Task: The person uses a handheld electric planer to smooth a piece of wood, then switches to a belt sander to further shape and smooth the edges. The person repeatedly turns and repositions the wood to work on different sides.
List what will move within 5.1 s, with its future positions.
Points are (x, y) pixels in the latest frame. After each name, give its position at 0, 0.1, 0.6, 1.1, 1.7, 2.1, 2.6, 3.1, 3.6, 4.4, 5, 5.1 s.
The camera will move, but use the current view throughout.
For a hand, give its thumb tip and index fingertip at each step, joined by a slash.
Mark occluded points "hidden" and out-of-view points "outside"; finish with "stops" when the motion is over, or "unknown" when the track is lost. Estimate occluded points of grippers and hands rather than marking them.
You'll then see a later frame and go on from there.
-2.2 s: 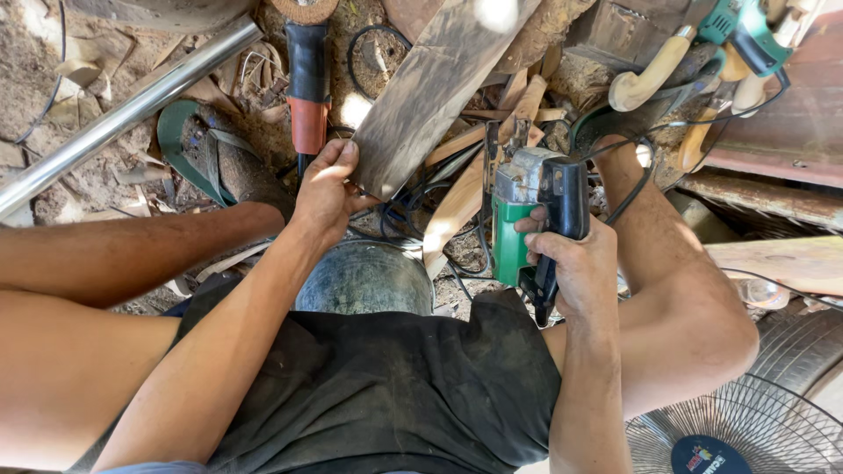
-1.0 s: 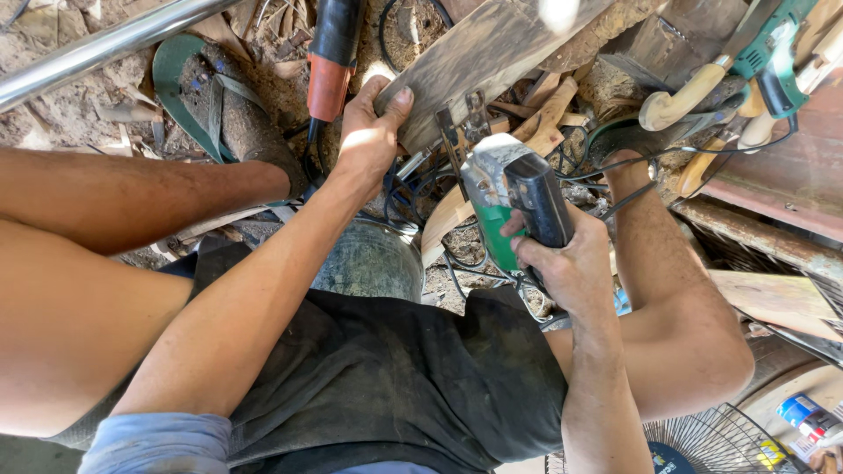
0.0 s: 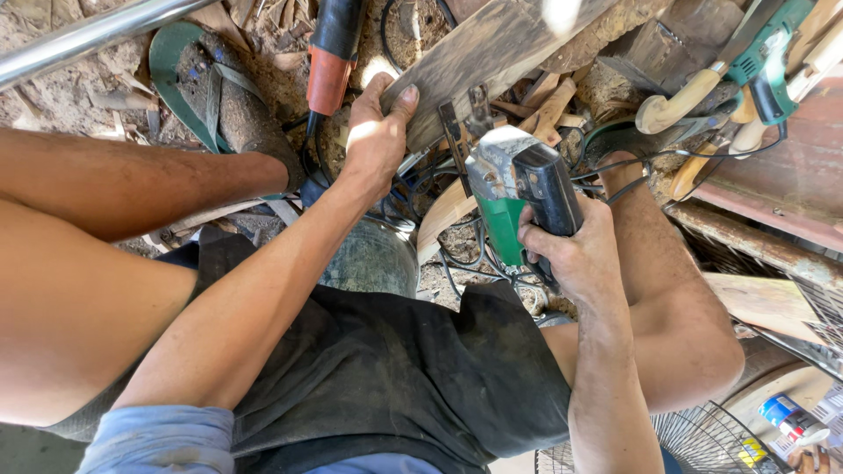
dark weathered wooden plank: (498, 45) (494, 46) (507, 36) (504, 41) (509, 40) (506, 42) (511, 43) (512, 45) (504, 47) (515, 46) stops
left hand: (414, 94)/(398, 82) (414, 94)/(410, 94) (416, 95)/(413, 96) (416, 103)/(414, 100) (420, 104)/(419, 99) (421, 112)/(422, 108) (426, 114)/(424, 104) (430, 126)/(423, 115) (432, 133)/(419, 118) (441, 101)/(439, 115) (444, 107)/(450, 134) (441, 102)/(453, 127)

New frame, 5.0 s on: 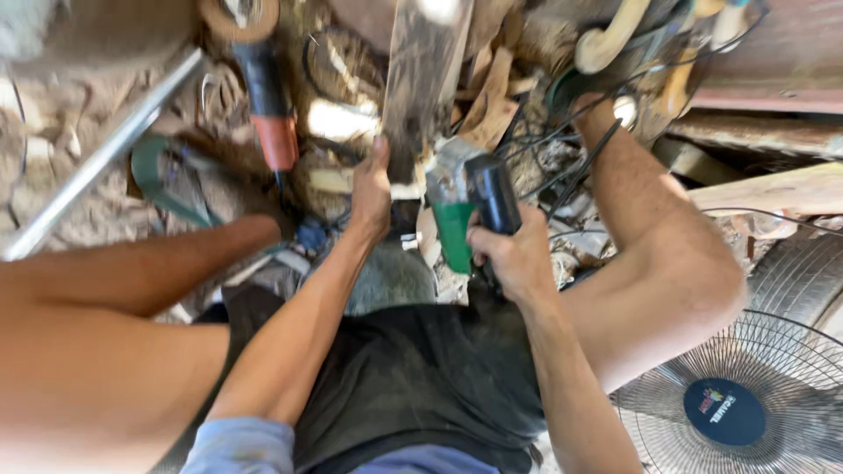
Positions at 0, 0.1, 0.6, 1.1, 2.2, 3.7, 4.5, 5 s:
green and black electric jigsaw: (469, 198) (470, 205) (469, 204) (464, 203) (454, 206) (463, 194) (465, 186) (464, 181)
left hand: (381, 145)/(406, 159) (376, 143)/(405, 153) (380, 145)/(411, 154) (379, 146)/(412, 156) (377, 160)/(406, 165) (382, 165)/(412, 174) (383, 167)/(415, 185) (381, 169)/(414, 188)
right hand: (471, 238)/(472, 231) (473, 239)/(472, 234) (473, 242)/(471, 231) (467, 239)/(466, 225) (458, 236)/(456, 223) (465, 222)/(464, 211) (467, 216)/(465, 205) (466, 210)/(463, 200)

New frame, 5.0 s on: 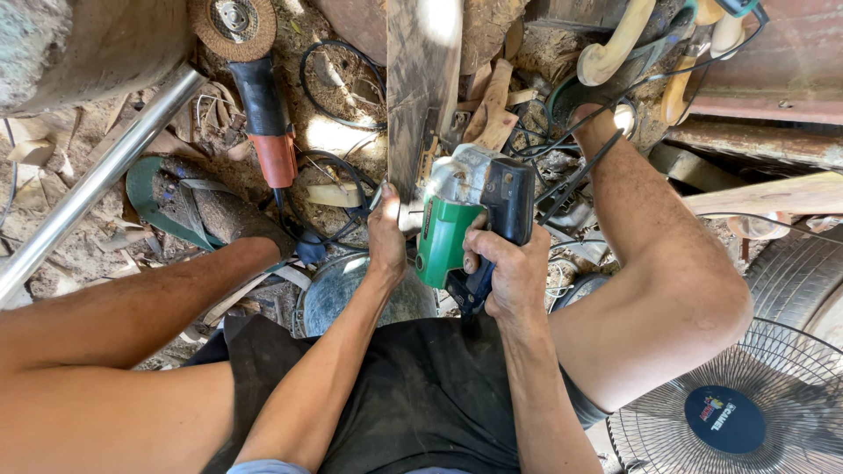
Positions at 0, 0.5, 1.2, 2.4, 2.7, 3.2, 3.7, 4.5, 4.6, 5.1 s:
green and black electric jigsaw: (473, 208) (471, 204) (474, 198) (480, 193) (474, 188) (467, 210) (465, 206) (469, 194) (470, 193) (473, 185)
dark weathered wooden plank: (421, 71) (418, 62) (421, 56) (422, 56) (420, 50) (414, 69) stops
left hand: (385, 187)/(419, 204) (387, 190)/(421, 205) (389, 192)/(420, 209) (395, 178)/(388, 173) (396, 169)/(408, 158) (406, 188)/(411, 168) (405, 187)/(410, 169) (406, 189)/(415, 176) stops
right hand: (475, 239)/(472, 228) (474, 231)/(473, 219) (481, 228)/(478, 210) (485, 218)/(481, 206) (476, 218)/(476, 205) (469, 238)/(467, 227) (468, 233)/(469, 221) (475, 221)/(473, 209) (474, 220)/(473, 208) (477, 212)/(474, 201)

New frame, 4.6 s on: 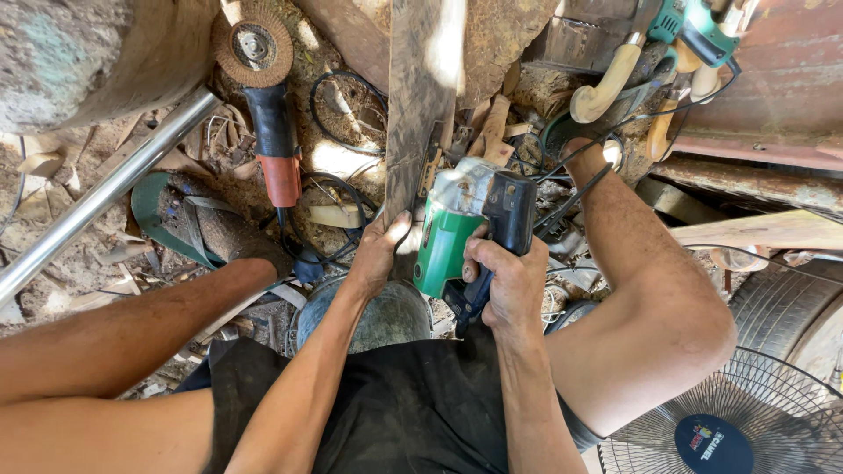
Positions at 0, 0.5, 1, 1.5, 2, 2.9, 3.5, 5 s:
green and black electric jigsaw: (473, 221) (476, 213) (479, 205) (482, 199) (484, 195) (532, 200) (603, 237) (604, 253)
dark weathered wooden plank: (419, 100) (417, 98) (415, 101) (415, 104) (414, 106) (410, 98) (408, 78) outside
left hand: (408, 214)/(416, 201) (408, 216)/(417, 206) (407, 219)/(415, 206) (407, 222)/(413, 206) (406, 226)/(412, 214) (390, 200)/(384, 185) (384, 182)/(380, 167) (561, 68)/(559, 47)
right hand: (477, 247)/(475, 235) (480, 240)/(476, 229) (483, 233)/(480, 222) (487, 228)/(483, 217) (490, 223)/(486, 213) (548, 231)/(548, 208) (618, 258)/(620, 231) (613, 262)/(617, 245)

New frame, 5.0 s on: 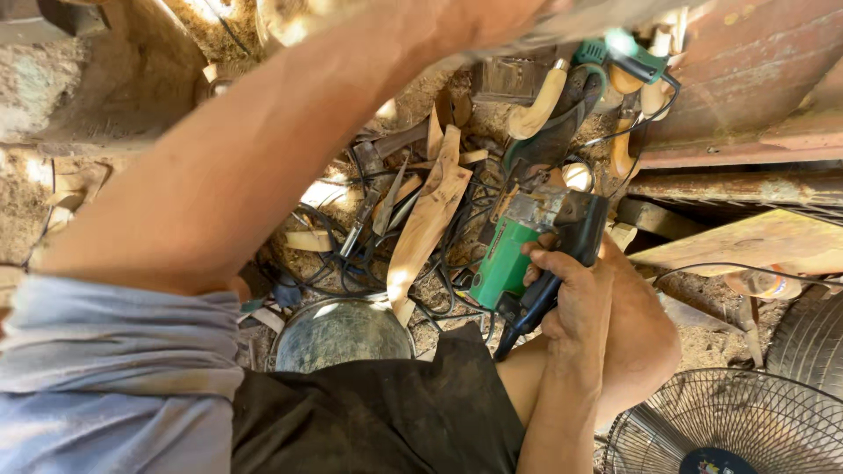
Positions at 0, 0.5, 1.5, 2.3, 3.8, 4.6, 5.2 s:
green and black electric jigsaw: (533, 248) (492, 237) (436, 219) (431, 211) (423, 197) (417, 186) (408, 171)
dark weathered wooden plank: (593, 18) (380, 213) (380, 214) (384, 216) (380, 221) (384, 226) (387, 227)
left hand: (496, 82)/(496, 65) (374, 181)/(372, 160) (380, 201)/(381, 191) (380, 202)/(378, 188) (379, 204)/(384, 194) (381, 210)/(385, 198) (382, 213)/(377, 194)
right hand: (540, 255)/(546, 240) (500, 264)/(501, 241) (451, 248)/(445, 228) (445, 235)/(441, 223) (438, 224)/(435, 209) (431, 209)/(427, 196) (422, 197)/(421, 184)

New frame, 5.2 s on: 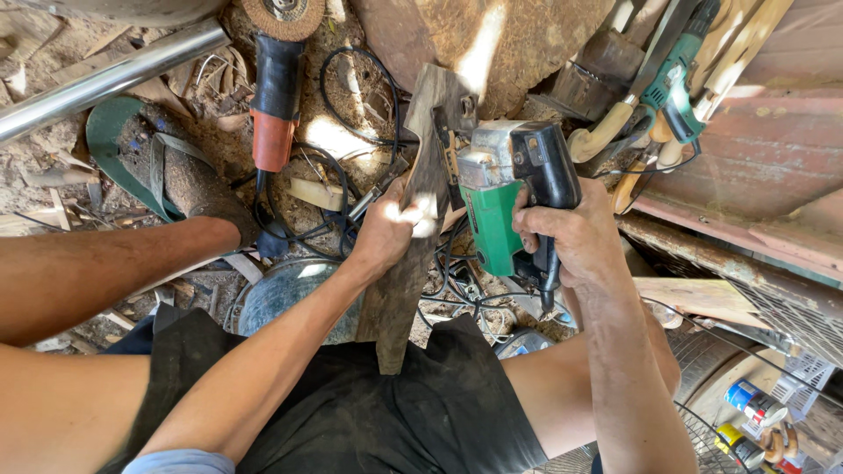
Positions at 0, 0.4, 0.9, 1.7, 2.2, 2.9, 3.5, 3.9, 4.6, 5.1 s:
green and black electric jigsaw: (511, 187) (513, 180) (518, 178) (513, 157) (514, 149) (516, 134) (518, 128) (515, 120) (506, 106) (574, 169)
dark weathered wooden plank: (416, 220) (415, 221) (413, 227) (409, 227) (411, 230) (406, 229) (406, 230) (407, 232) (406, 233) (398, 178)
left hand: (419, 205)/(412, 181) (418, 208)/(416, 180) (449, 168)/(434, 125) (447, 174)/(431, 141) (444, 180)/(438, 149) (443, 173)/(441, 147) (448, 179)/(430, 141) (449, 178)/(430, 149) (440, 200)/(420, 143) (387, 136)/(394, 116)
right hand: (521, 220)/(519, 205) (525, 215)/(519, 199) (530, 205)/(527, 189) (526, 185)/(529, 169) (529, 181)/(528, 164) (532, 163)/(531, 150) (536, 158)/(532, 146) (537, 154)/(533, 143) (527, 150)/(519, 131) (607, 155)/(598, 139)

